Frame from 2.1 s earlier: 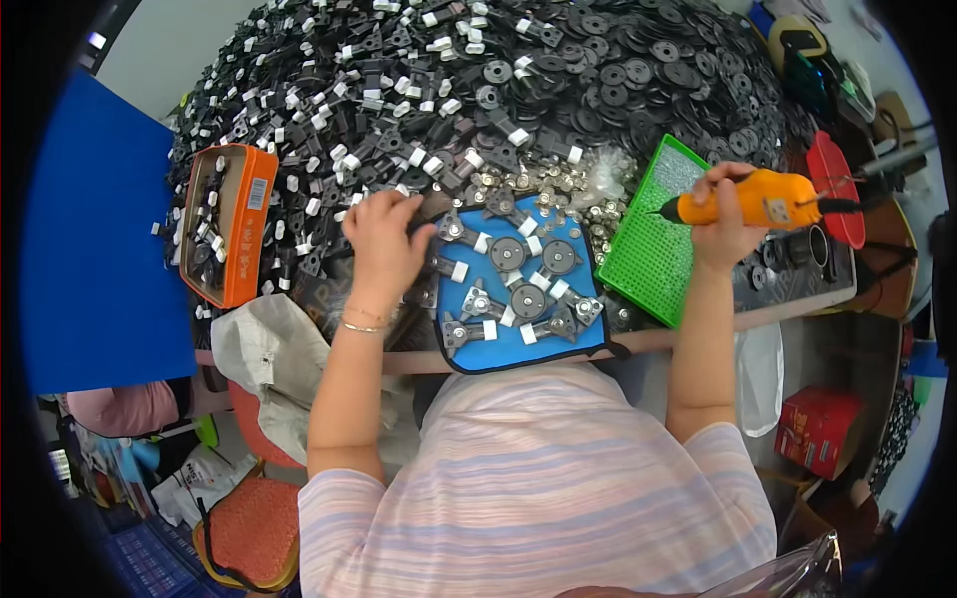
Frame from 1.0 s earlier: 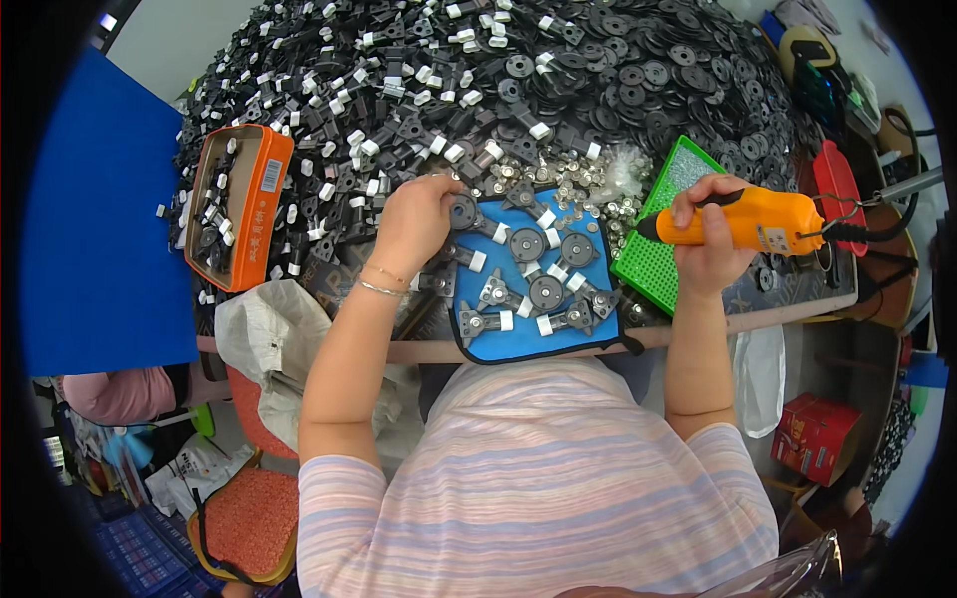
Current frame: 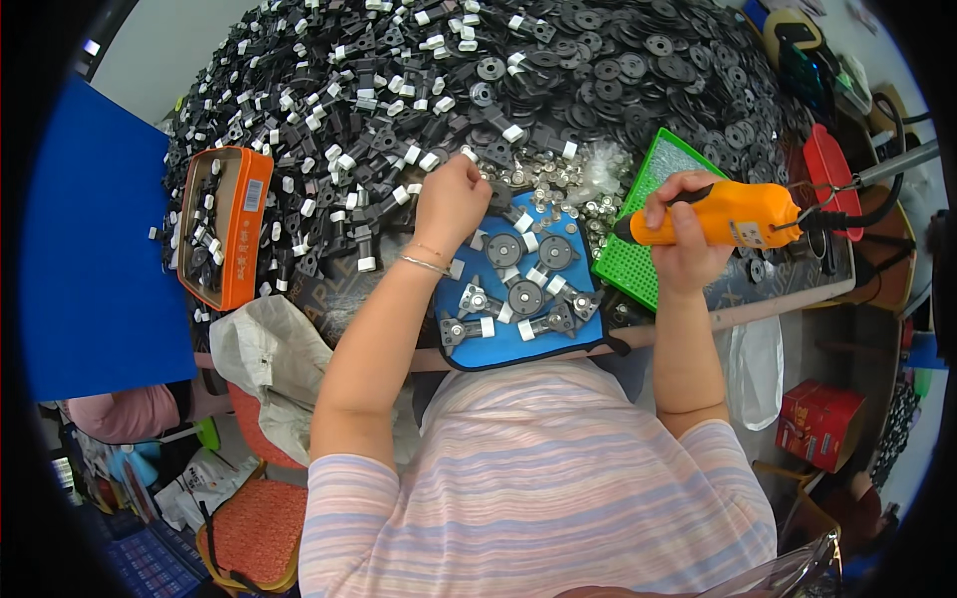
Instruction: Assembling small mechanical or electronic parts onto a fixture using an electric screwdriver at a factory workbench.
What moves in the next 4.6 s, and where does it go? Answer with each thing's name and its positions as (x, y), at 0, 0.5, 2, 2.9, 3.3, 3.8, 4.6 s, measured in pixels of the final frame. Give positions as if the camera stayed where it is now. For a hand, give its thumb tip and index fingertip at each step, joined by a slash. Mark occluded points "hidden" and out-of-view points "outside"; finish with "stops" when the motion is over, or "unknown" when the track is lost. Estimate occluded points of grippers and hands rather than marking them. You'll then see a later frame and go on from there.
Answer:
orange electric screwdriver: (721, 215) (715, 211) (550, 125) (603, 130) (629, 134) (645, 140) (639, 121)
black plastic disc: (498, 194) (500, 197) (503, 207) (484, 195) (470, 187) (457, 197) (502, 157)
left hand: (483, 185)/(478, 184) (513, 210)/(485, 187) (512, 226)/(493, 200) (494, 213)/(476, 180) (476, 214)/(467, 173) (442, 218)/(467, 162) (509, 190)/(503, 124)
right hand: (670, 207)/(689, 180) (662, 206)/(675, 177) (489, 141)/(502, 112) unknown

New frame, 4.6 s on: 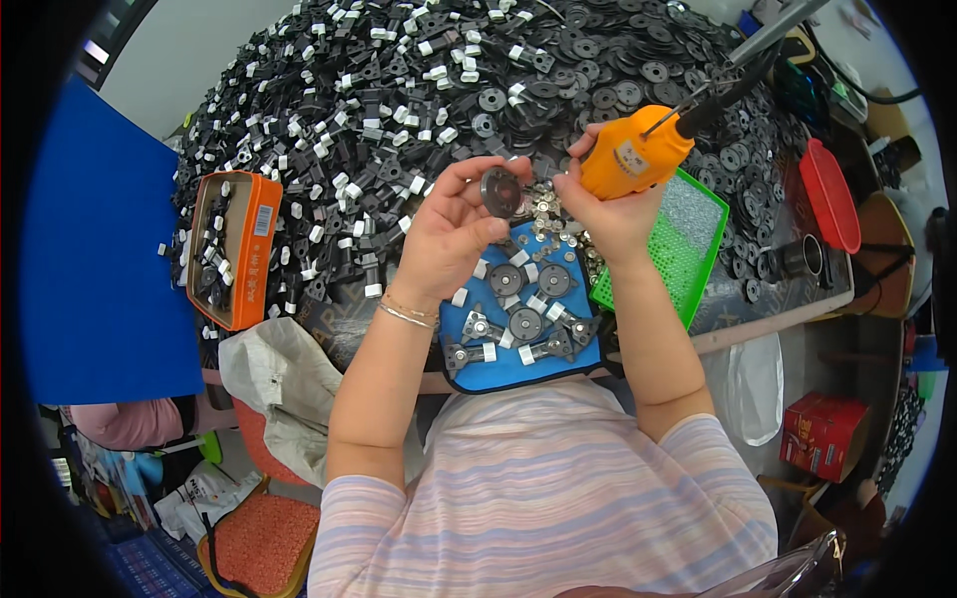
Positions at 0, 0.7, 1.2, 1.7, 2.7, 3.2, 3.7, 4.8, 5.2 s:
orange electric screwdriver: (631, 154) (614, 164) (599, 160) (565, 156) (701, 165) (728, 204) (720, 198) (753, 244) (745, 246)
black plastic disc: (501, 191) (498, 234) stops
left hand: (508, 224)/(501, 159) (505, 251)/(493, 219) (510, 249)/(493, 220) (512, 253)/(496, 227) (514, 252)/(496, 228) (502, 248)/(481, 210) (458, 235)/(442, 206) (479, 160)/(479, 159) (501, 158)/(485, 156)
right hand: (555, 181)/(591, 130) (542, 174)/(572, 135) (525, 174)/(550, 136) (500, 176)/(521, 139) (646, 169)/(658, 129) (682, 190)/(705, 174) (682, 183)/(702, 171) (711, 225)/(737, 206) (704, 231)/(729, 210)

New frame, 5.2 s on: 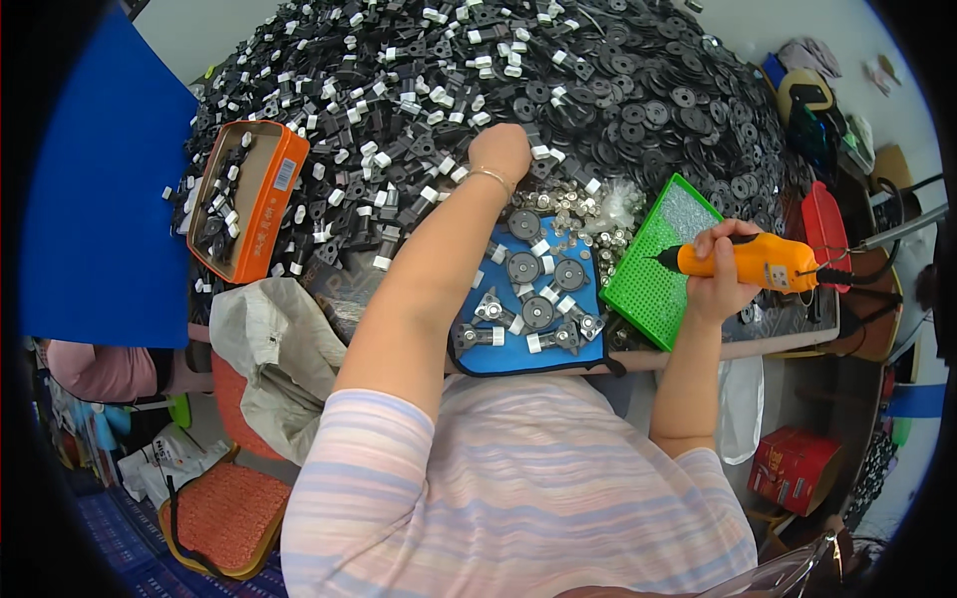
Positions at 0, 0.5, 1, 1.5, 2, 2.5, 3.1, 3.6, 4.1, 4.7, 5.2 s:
orange electric screwdriver: (752, 260) (746, 264) (683, 233) (597, 184) (554, 167) (526, 166) (518, 156) (747, 228) (739, 228) stops
left hand: (527, 154)/(512, 149) (511, 146)/(508, 148) (462, 242)/(458, 221) (481, 255)/(467, 221) (481, 255)/(476, 227) (483, 255)/(478, 227) (484, 258)/(479, 225) (472, 259)/(468, 226) (473, 260)/(466, 229) (473, 257)/(467, 219) (473, 212)/(461, 185)
right hand: (717, 242)/(741, 227) (714, 246)/(736, 229) (624, 223)/(656, 196) (523, 192)/(546, 157) (484, 180)/(504, 146) (466, 184)/(479, 155) (459, 196)/(468, 161) (710, 208)/(730, 201) stops

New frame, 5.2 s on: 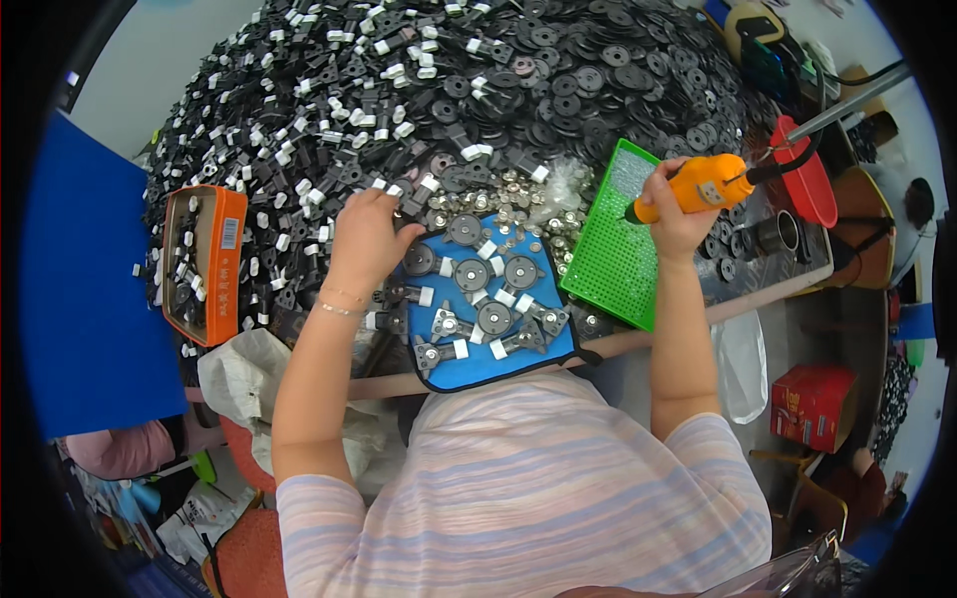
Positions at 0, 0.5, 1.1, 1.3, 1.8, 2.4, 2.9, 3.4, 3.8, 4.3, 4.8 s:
orange electric screwdriver: (697, 187) (735, 225) (729, 234) (724, 239) (719, 243) (716, 249) (706, 263) (588, 308) (519, 332) (489, 330) (483, 332)
black plastic disc: hidden hidden hidden hidden hidden hidden (389, 301) (430, 354) stops
left hand: (414, 229)/(396, 204) (438, 164)/(443, 155) (456, 171)/(458, 152) (461, 168)/(458, 155) (459, 179)/(456, 162) (450, 200)/(445, 172) (415, 304)/(402, 298) (411, 375)/(416, 367) (442, 374)/(417, 337) (443, 370)/(422, 340) (445, 371)/(425, 341)
right hand: (653, 175)/(675, 162) (695, 208)/(716, 193) (692, 218)/(711, 199) (688, 224)/(706, 205) (681, 229)/(702, 209) (672, 233)/(698, 213) (670, 249)/(689, 221) (517, 320)/(534, 280) (443, 359)/(449, 317) (413, 361)/(415, 324) (410, 363)/(411, 327)

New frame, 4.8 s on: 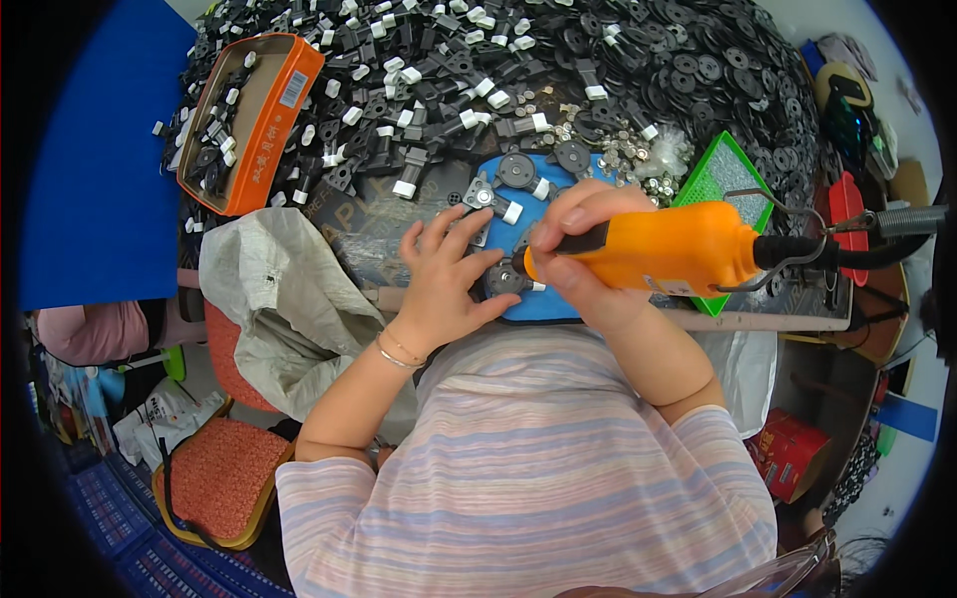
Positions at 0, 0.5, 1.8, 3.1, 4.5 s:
orange electric screwdriver: (650, 250) (674, 250) (800, 304) (810, 321) (751, 285)
black plastic disc: (504, 280) (507, 278) (555, 174) hidden hidden
left hand: (509, 300)/(497, 261) (512, 300)/(501, 260) (538, 184)/(547, 168) (682, 119)/(685, 106) (502, 304)/(512, 252)
right hand: (538, 267)/(566, 221) (563, 265)/(594, 215) (761, 291)/(787, 273) (780, 305)/(799, 292) (702, 295)/(725, 251)

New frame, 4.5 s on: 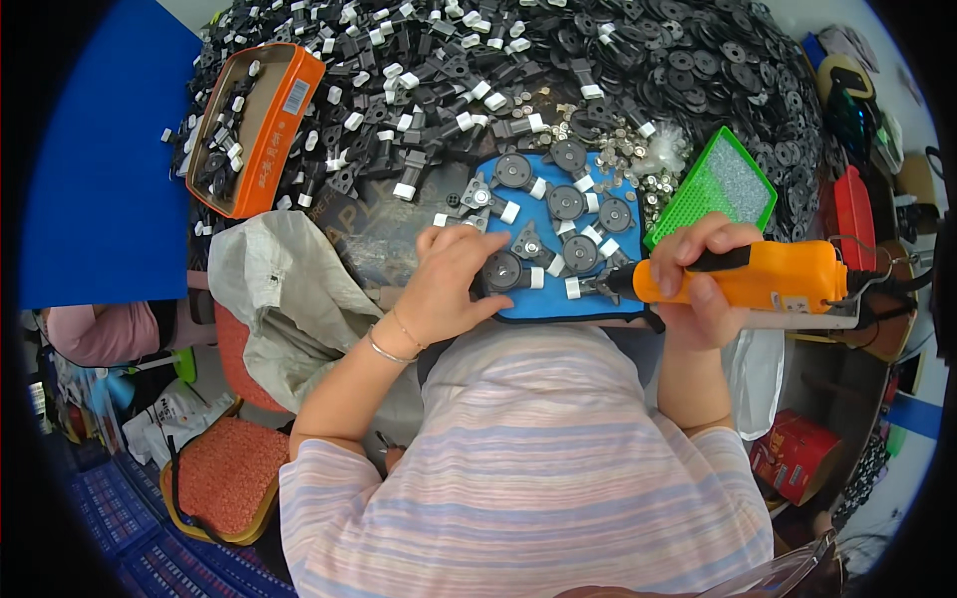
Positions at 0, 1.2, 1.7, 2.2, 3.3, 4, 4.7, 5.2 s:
orange electric screwdriver: (743, 277) (625, 255) (619, 252) (636, 256) (629, 248) (618, 242) (707, 229) (814, 255)
left hand: (500, 303)/(508, 250) (512, 302)/(500, 258) (511, 305)/(502, 259) (512, 303)/(497, 260) (513, 302)/(505, 258) (518, 295)/(511, 254) (520, 295)/(512, 255) (505, 294)/(503, 250)
right hand: (693, 287)/(716, 242) (519, 276)/(543, 227) (511, 270)/(538, 225) (540, 274)/(564, 223) (533, 270)/(553, 218) (517, 256)/(536, 216) (647, 284)/(660, 221) (785, 227)/(807, 223)

